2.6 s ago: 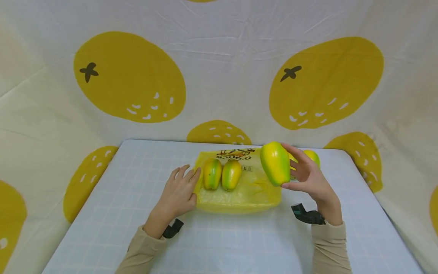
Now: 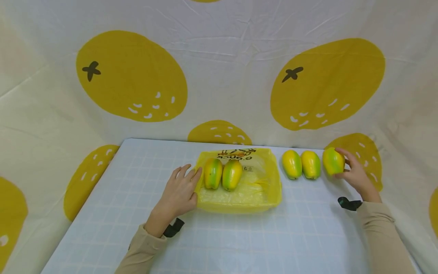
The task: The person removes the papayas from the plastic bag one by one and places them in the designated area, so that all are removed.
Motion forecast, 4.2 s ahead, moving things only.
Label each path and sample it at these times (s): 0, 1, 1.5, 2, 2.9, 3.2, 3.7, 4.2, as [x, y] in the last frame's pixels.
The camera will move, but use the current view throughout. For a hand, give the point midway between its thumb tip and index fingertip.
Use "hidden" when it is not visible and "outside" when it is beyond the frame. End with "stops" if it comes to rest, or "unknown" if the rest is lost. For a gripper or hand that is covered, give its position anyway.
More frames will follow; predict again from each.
right hand: [336, 161] [329, 166] [330, 167] [330, 166] [322, 154] [311, 153] [290, 153] [267, 153]

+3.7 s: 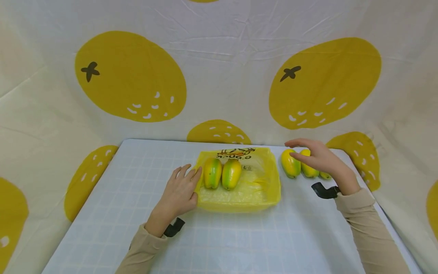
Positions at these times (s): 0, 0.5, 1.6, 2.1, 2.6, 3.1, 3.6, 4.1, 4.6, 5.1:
yellow-green papaya: [231, 174] [231, 174] [231, 174] [229, 174] [230, 174] [231, 173] [236, 174] [246, 176] [260, 177] [284, 178]
right hand: [289, 151] [266, 152] [226, 172] [226, 172] [227, 172] [227, 171] [234, 172] [244, 174] [267, 177] [295, 181]

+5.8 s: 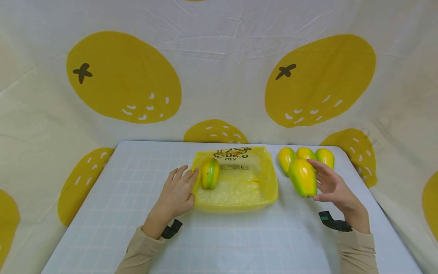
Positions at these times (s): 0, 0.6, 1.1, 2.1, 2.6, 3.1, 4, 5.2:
yellow-green papaya: [302, 178] [300, 189] [299, 189] [290, 191] [290, 190] [297, 190] stops
right hand: [312, 180] [306, 189] [304, 190] [299, 189] [295, 187] [303, 187] [307, 184] [289, 155]

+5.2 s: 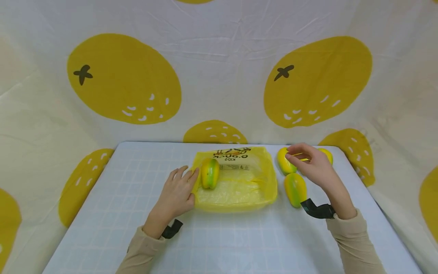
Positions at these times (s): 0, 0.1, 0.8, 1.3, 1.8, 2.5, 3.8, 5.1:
yellow-green papaya: [209, 174] [209, 174] [209, 174] [209, 174] [208, 174] [208, 175] [232, 176] [294, 172]
right hand: [288, 155] [282, 154] [233, 164] [212, 168] [206, 172] [206, 175] [231, 176] [305, 177]

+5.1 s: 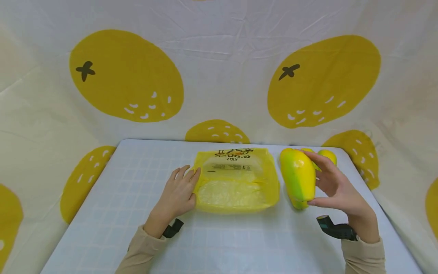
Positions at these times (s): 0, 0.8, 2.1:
yellow-green papaya: [298, 175] [324, 178] [320, 190]
right hand: [309, 180] [333, 182] [323, 193]

